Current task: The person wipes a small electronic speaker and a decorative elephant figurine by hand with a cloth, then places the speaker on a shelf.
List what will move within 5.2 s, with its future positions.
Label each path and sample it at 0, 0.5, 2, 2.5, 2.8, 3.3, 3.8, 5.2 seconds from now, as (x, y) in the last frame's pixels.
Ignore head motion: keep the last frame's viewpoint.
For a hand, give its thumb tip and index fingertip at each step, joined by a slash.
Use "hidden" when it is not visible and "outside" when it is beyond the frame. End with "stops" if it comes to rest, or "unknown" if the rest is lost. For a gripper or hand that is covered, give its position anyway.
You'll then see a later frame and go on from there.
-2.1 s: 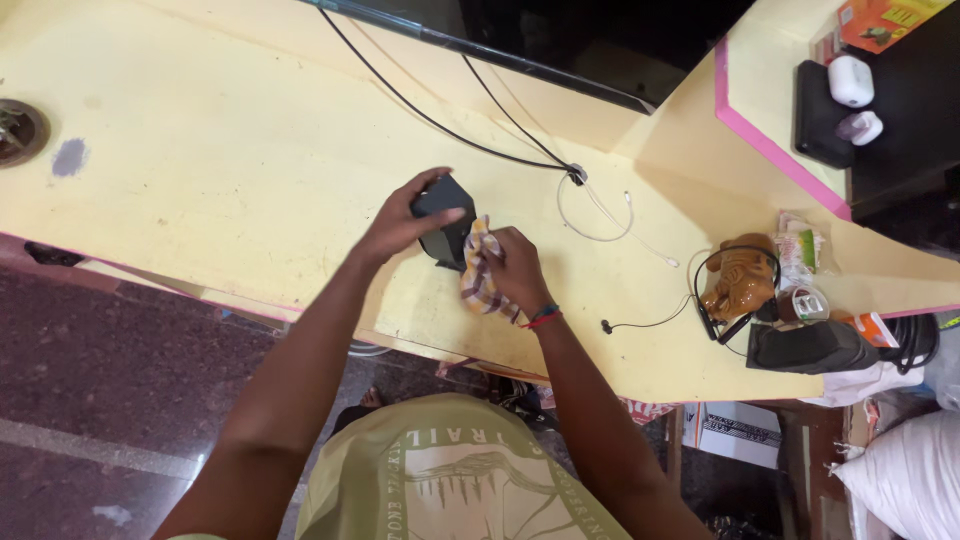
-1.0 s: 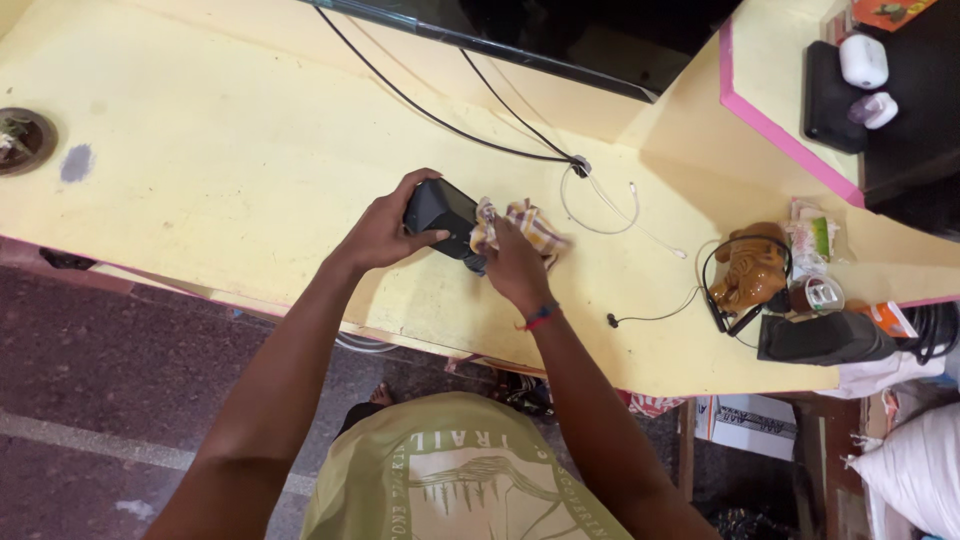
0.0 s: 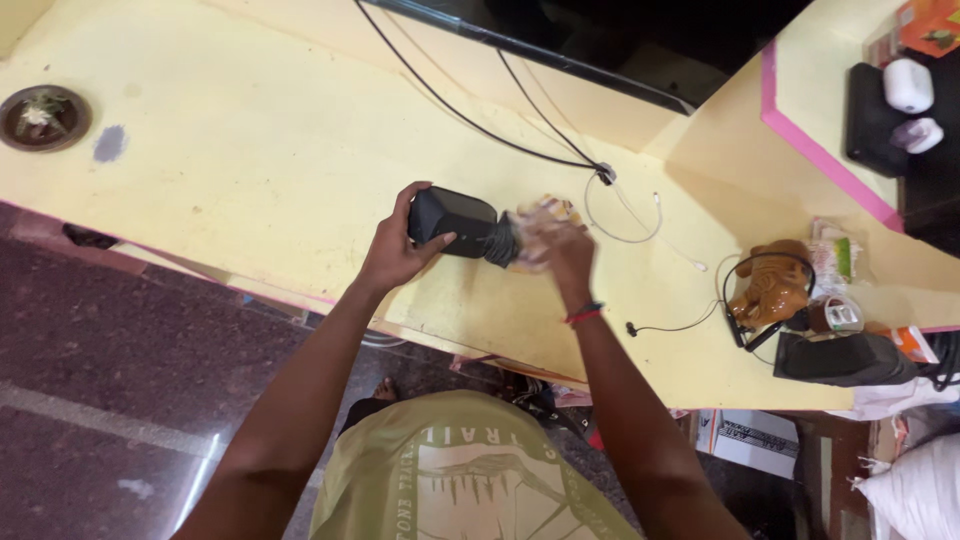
small black speaker: (456, 224) (449, 218) (473, 204) (502, 207) (511, 208) (523, 214) (523, 229) (515, 212)
checkered cloth: (543, 229) (527, 246) (553, 236) (608, 237) (575, 247) (534, 186) (557, 203) (538, 184)
left hand: (451, 239)/(428, 182) (446, 231)/(415, 177) (490, 219)/(458, 160) (497, 232)/(498, 153) (514, 242)/(509, 144) (535, 243)/(519, 136) (546, 242)/(540, 152) (531, 243)/(521, 170)
right hand: (530, 233)/(527, 232) (534, 223)/(525, 217) (527, 215)/(528, 201) (614, 246)/(617, 231) (559, 226)/(563, 215) (550, 178)/(545, 166) (551, 195)/(551, 170) (547, 207)/(551, 188)

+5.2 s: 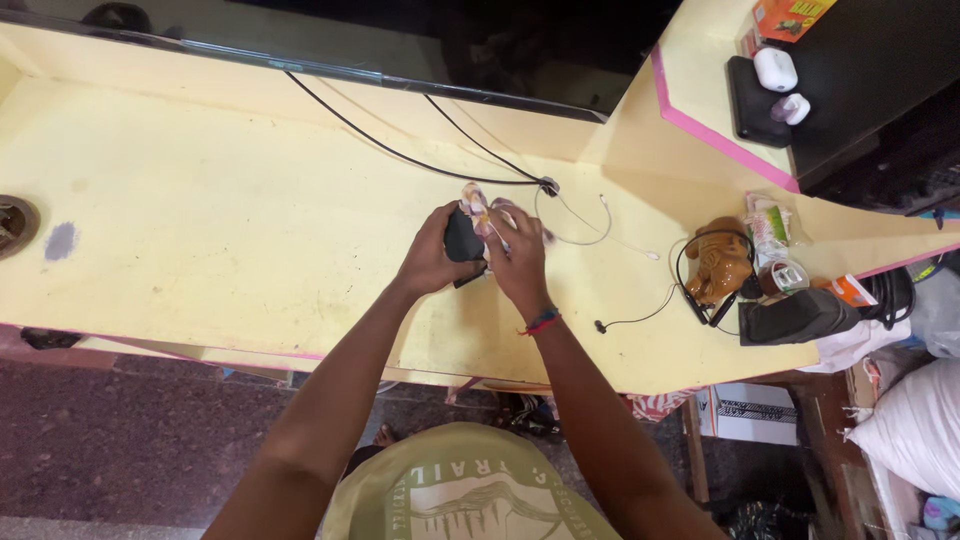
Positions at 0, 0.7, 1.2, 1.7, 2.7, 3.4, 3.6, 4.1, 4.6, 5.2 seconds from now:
small black speaker: (463, 241) (450, 232) (446, 228) (437, 232) (433, 237) (436, 240) (436, 237) (425, 227) (399, 213) (382, 234)
checkered cloth: (478, 213) (513, 234) (469, 217) (485, 240) (490, 211) (478, 264) (537, 261) (479, 221) (495, 251) (558, 206)
left hand: (482, 268)/(462, 203) (411, 176)/(429, 168) (418, 157)/(458, 165) (392, 174)/(421, 187) (381, 176)/(436, 202) (388, 183)/(436, 205) (404, 185)/(439, 202) (380, 204)/(429, 195) (328, 202)/(383, 183) (301, 211)/(349, 192)
right hand: (491, 232)/(490, 215) (523, 230)/(525, 216) (475, 189)/(476, 183) (509, 222)/(512, 215) (505, 194)/(510, 182) (506, 246)/(506, 241) (574, 246)/(580, 242) (472, 251)/(463, 221) (452, 261)/(433, 231) (600, 191)/(606, 162)

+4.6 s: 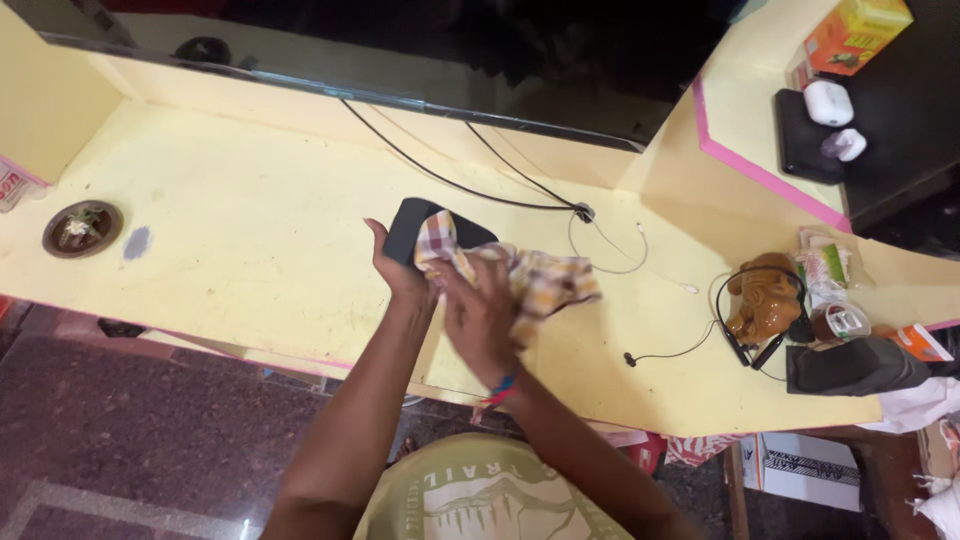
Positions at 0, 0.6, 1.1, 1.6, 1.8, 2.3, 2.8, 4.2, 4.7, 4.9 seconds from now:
small black speaker: (427, 234) (411, 254) (411, 244) (415, 247) (427, 243) (422, 237) (433, 246) (646, 203) outside outside
checkered cloth: (518, 276) (583, 233) (472, 259) (537, 250) (498, 284) (475, 297) (492, 277) (537, 293) stops
left hand: (361, 222)/(414, 206) (336, 231)/(381, 214) (326, 231)/(380, 210) (317, 225)/(371, 204) (331, 224)/(384, 204) (331, 234)/(376, 209) (385, 246)/(399, 219) (608, 227)/(613, 178) (922, 85)/outside outside
right hand: (476, 283)/(458, 254) (626, 218)/(633, 190) (487, 273)/(492, 237) (560, 224)/(570, 201) (496, 260)/(510, 234) (487, 273)/(496, 255) (503, 256)/(500, 244) (636, 245)/(659, 206) outside outside

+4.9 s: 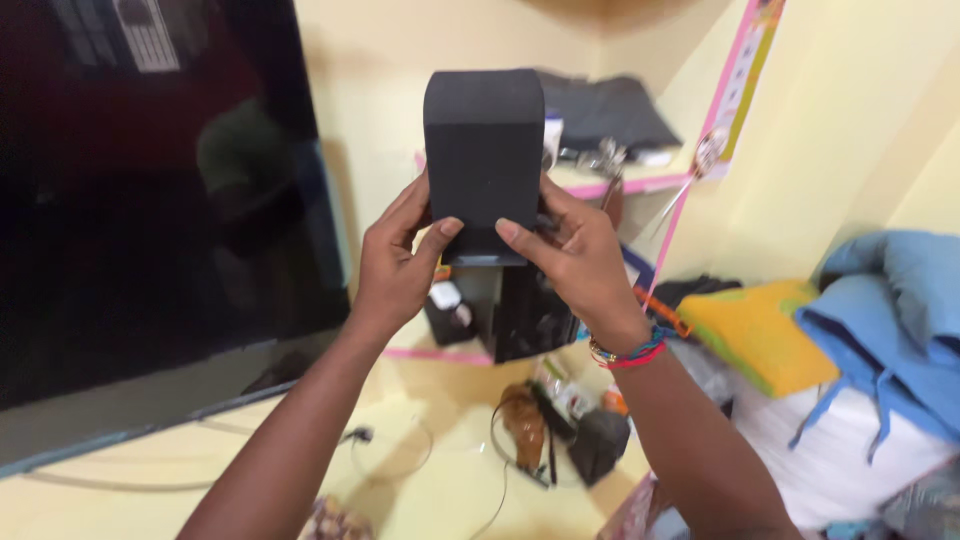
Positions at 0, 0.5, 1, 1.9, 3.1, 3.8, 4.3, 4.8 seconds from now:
small black speaker: (485, 165) outside outside outside outside outside outside hidden
left hand: (455, 219)/(441, 163) outside outside outside outside outside outside (410, 282)/(388, 236)
right hand: (501, 227)/(507, 164) outside outside outside outside outside outside (428, 282)/(457, 222)

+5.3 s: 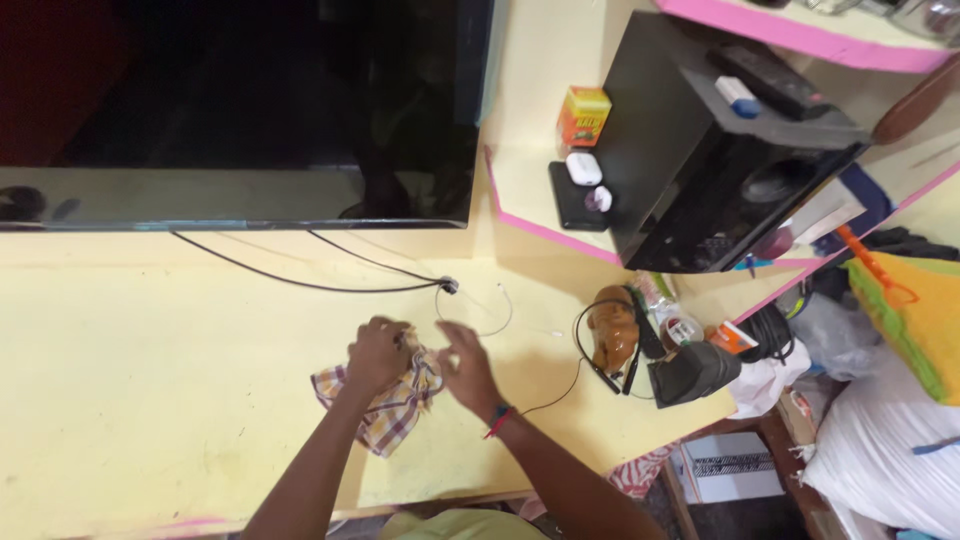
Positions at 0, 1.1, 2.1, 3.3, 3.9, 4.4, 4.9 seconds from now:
checkered cloth: (381, 396) (416, 364) (416, 364) (451, 356) (471, 366) (471, 373) (342, 393)
small black speaker wrapped in wire: (693, 374) (685, 348) (455, 335) (357, 302) stops
black neckband earphones: (607, 345) (607, 345) (607, 345) (592, 326) (628, 334) (493, 287) (86, 286)
left hand: (406, 356)/(405, 331) (512, 334)/(494, 298) (377, 353)/(361, 334) (443, 390)/(441, 356) (451, 393)/(454, 364) (441, 398)/(452, 369) (333, 417)/(338, 389)
right hand: (434, 359)/(436, 325) (664, 355)/(756, 329) (445, 345)/(499, 283) (594, 357)/(622, 350) (610, 370)/(620, 366) (506, 335)/(508, 323) (161, 333)/(164, 318)

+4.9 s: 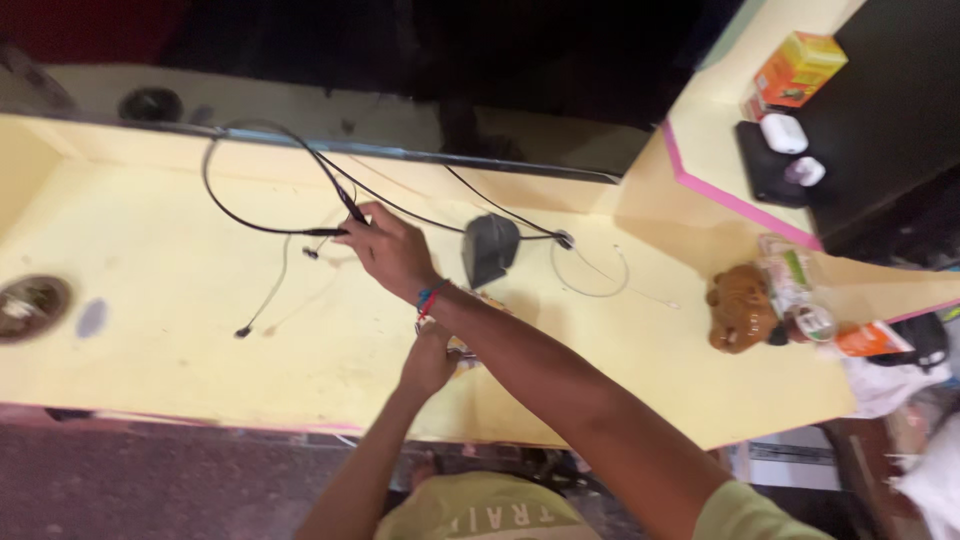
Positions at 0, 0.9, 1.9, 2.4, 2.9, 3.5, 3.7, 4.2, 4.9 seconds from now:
checkered cloth: (471, 333) (499, 304) (606, 318) (624, 334) (700, 386) (707, 389) (703, 376) (638, 361) (636, 362)
black neckband earphones: (279, 180) (316, 232) stops
brown elephant figurine: (741, 307) (741, 307) (741, 307) (741, 307) (741, 307) (745, 288) (715, 289) (555, 305) (552, 323)
left hand: (454, 354)/(463, 328) (493, 345)/(494, 317) (584, 286)/(587, 239) (590, 337)/(608, 324) (763, 335)/(713, 271) (763, 317)/(703, 265) (727, 325)/(674, 249) (563, 341)/(530, 264) (553, 362)/(513, 285)
right hand: (340, 241)/(344, 227) (496, 339)/(497, 316) (595, 315)/(603, 292) (644, 322)/(634, 330) (715, 379)/(721, 378) (714, 379)/(724, 377) (718, 375)/(727, 375) (660, 357)/(664, 356) (673, 356)/(668, 350)

